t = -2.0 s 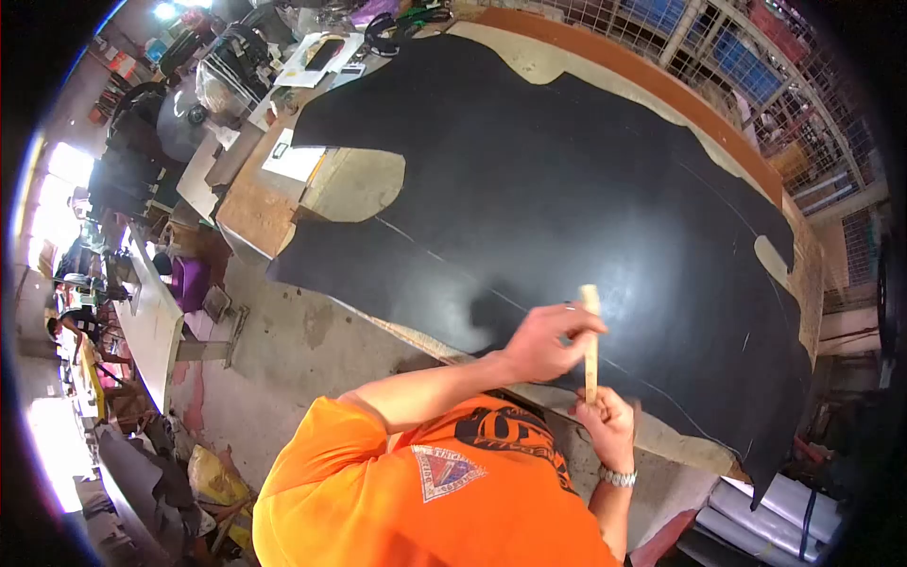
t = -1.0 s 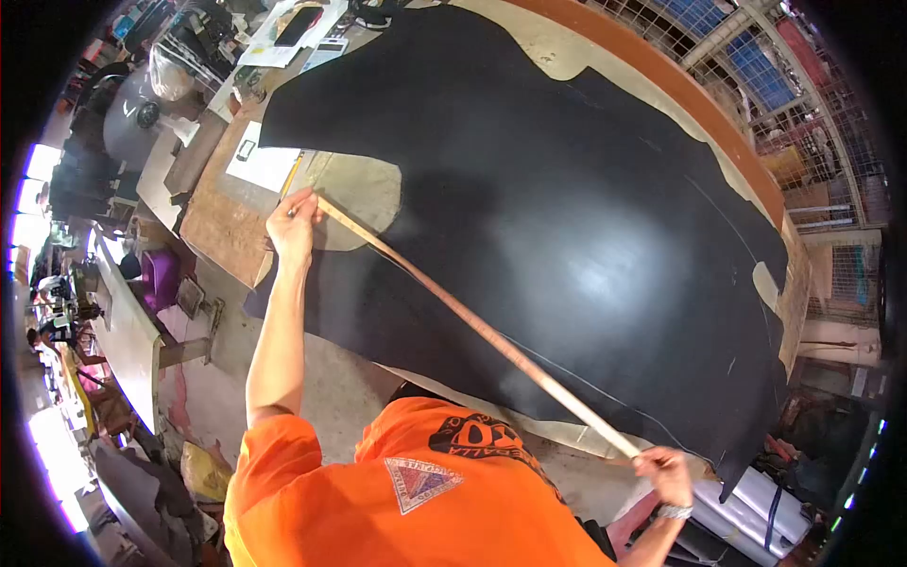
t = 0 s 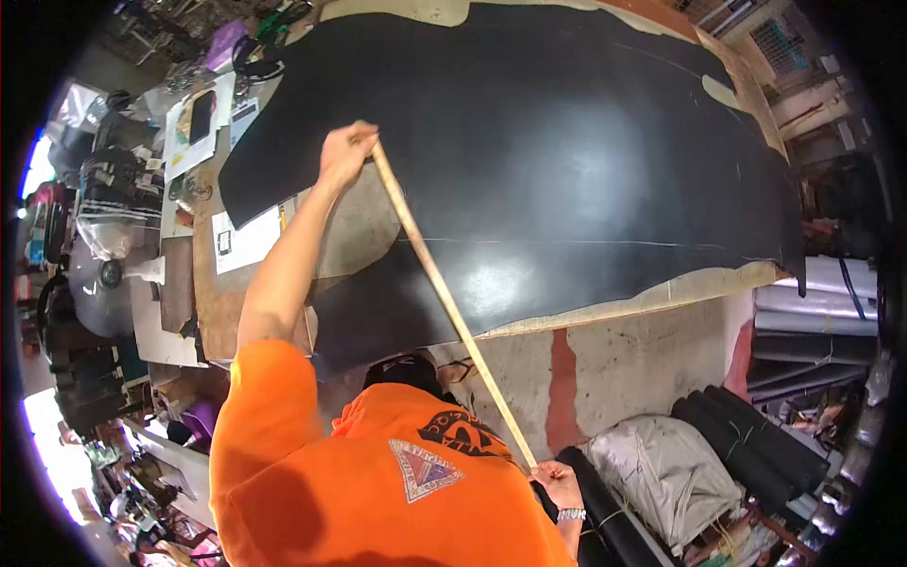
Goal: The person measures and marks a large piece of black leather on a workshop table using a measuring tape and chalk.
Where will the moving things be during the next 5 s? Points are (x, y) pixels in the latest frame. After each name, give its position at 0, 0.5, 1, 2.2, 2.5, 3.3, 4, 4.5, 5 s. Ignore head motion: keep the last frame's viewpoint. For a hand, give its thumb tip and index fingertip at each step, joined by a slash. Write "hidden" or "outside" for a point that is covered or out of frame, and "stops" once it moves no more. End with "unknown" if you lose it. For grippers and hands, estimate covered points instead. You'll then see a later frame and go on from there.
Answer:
yellow measuring tape: (465, 333) (452, 199) (442, 201) (455, 170) (461, 203) (463, 220) (462, 201) (471, 207) (615, 309)
left hand: (374, 138)/(376, 131) (428, 55)/(431, 47) (435, 41)/(438, 38) (444, 46)/(449, 34) (445, 44)/(447, 37) (450, 47)/(454, 34) (463, 67)/(455, 48) (511, 327)/(520, 314) (649, 380)/(630, 375)
right hand: (534, 471)/(532, 472) (478, 398)/(477, 401) (457, 360)/(455, 363) (465, 361)/(461, 367) (470, 369)/(468, 374) (466, 350)/(463, 354) (466, 328)/(467, 355) (473, 350)/(473, 360) (650, 397)/(644, 396)

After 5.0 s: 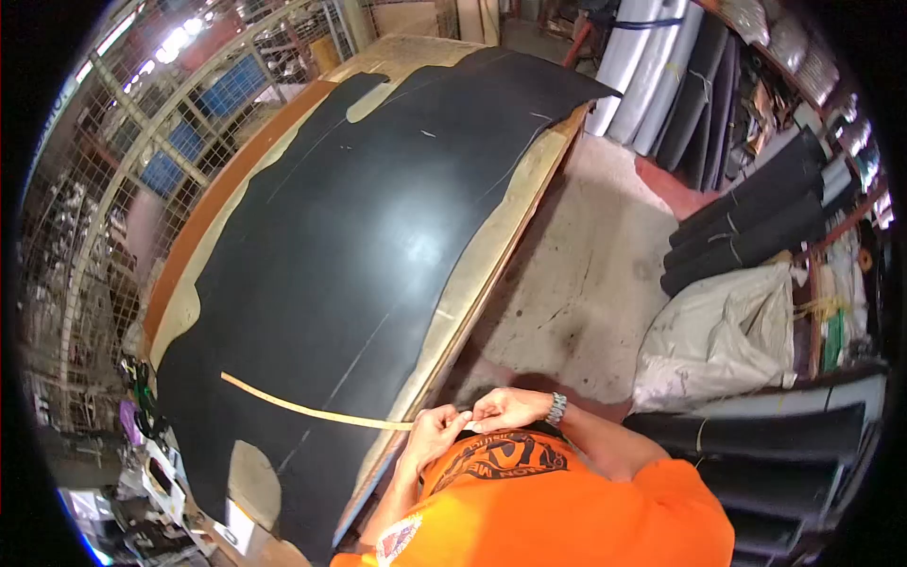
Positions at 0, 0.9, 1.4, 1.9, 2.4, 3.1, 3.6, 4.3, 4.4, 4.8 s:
yellow measuring tape: (354, 421) (394, 313) (473, 241) (536, 186) (571, 125) (527, 95) (548, 109) (513, 153) (501, 164) (468, 214)
left hand: (468, 415)/(453, 426) (557, 218)/(536, 234) (543, 172)/(541, 187) (577, 131)/(575, 142) (562, 133)/(560, 142) (476, 119)/(474, 127) (507, 148)/(504, 157) (422, 248)/(425, 251) (417, 283)/(419, 284) (384, 413)/(387, 411)
right hand: (478, 429)/(480, 429) (555, 233)/(559, 237) (553, 181)/(557, 184) (585, 133)/(588, 136) (584, 111)/(588, 112) (589, 67)/(595, 67) (585, 77)/(589, 75) (585, 83)/(588, 84) (572, 80)/(575, 81) (519, 110)/(522, 108)

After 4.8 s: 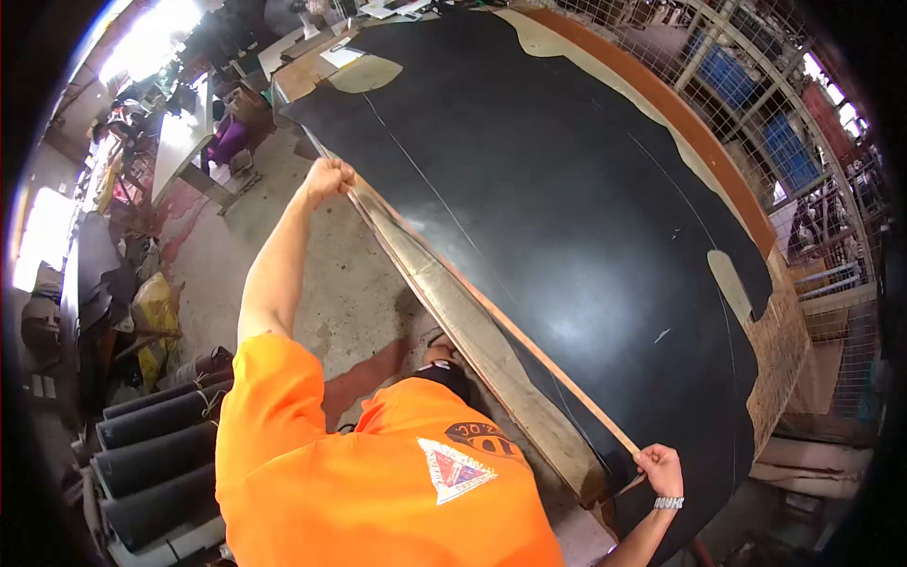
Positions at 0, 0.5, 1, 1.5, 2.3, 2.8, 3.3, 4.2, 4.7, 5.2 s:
yellow measuring tape: (505, 320) (500, 190) (490, 158) (487, 161) (524, 226) (546, 243) (548, 251) (507, 193) (556, 263) (588, 289)
left hand: (349, 175)/(351, 179) (392, 87)/(390, 90) (400, 75)/(392, 71) (400, 77)/(393, 77) (398, 79)/(386, 79) (399, 78)/(390, 79) (399, 78)/(391, 79) (401, 77)/(392, 77) (400, 71)/(385, 73) (611, 337)/(625, 319)
right hand: (637, 456)/(639, 461) (613, 339)/(617, 349) (600, 301)/(606, 309) (598, 304)/(604, 311) (613, 331)/(619, 343) (643, 375)/(648, 382) (643, 383)/(650, 390) (645, 394)/(650, 404) (641, 382)/(648, 391) (637, 383)/(652, 386)

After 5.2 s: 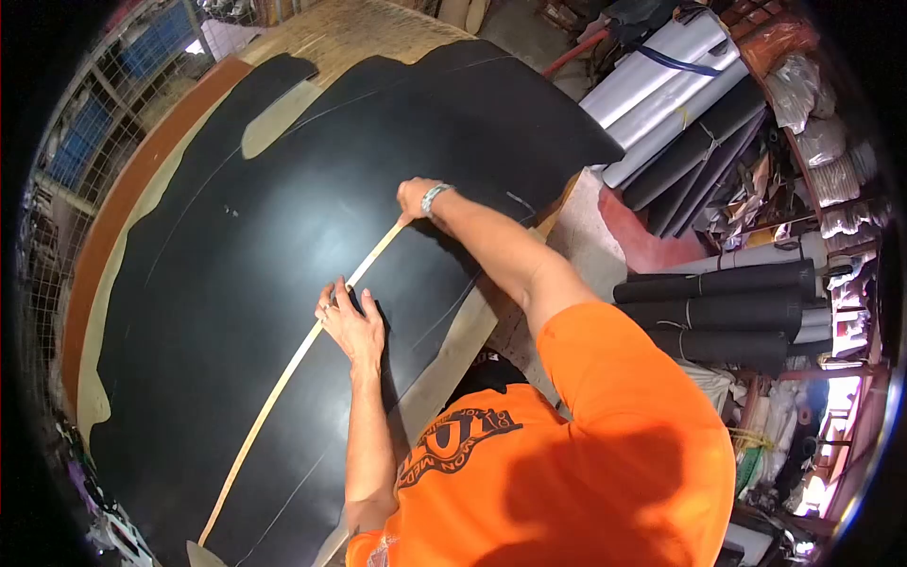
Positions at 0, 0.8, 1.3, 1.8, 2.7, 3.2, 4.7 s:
yellow measuring tape: (317, 327) (382, 241) (380, 243) (375, 248) (368, 256) (331, 311) (368, 257)
small white chalk piece: hidden hidden hidden (503, 149) (453, 186) stops
left hand: (363, 295)/(339, 281) (377, 276)/(354, 263) stops
right hand: (403, 227)/(403, 203) (484, 153)/(489, 150) (523, 101)/(516, 96) (505, 145)/(504, 152) (456, 186)/(456, 182) stops

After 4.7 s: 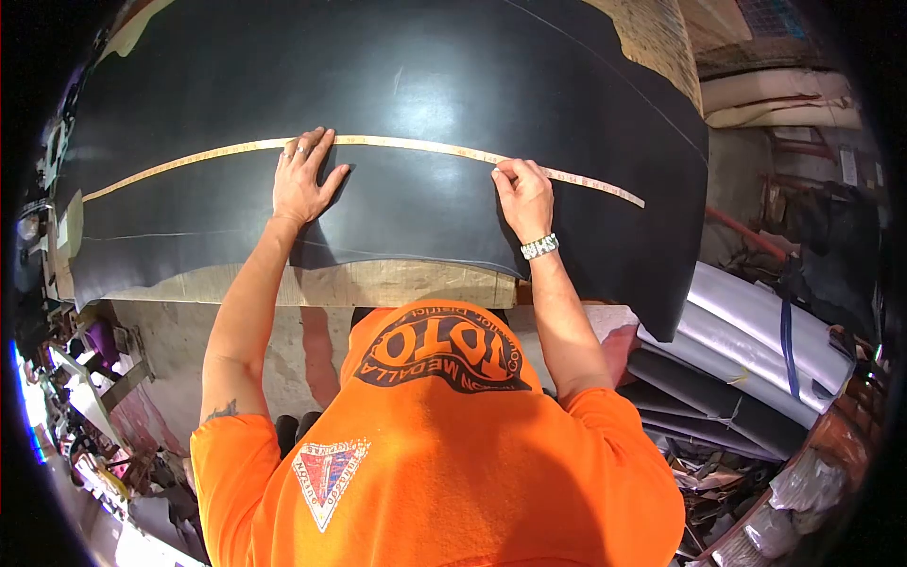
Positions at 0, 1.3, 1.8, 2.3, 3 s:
yellow measuring tape: (354, 139) (355, 139) (355, 140) (358, 138) (385, 144)
small white chalk piece: (496, 170) (490, 166) (486, 230) (493, 123) (458, 286)
right hand: (499, 173)/(504, 170) (493, 168)/(496, 168) (492, 235)/(495, 234) (498, 125)/(502, 124) (462, 291)/(462, 289)

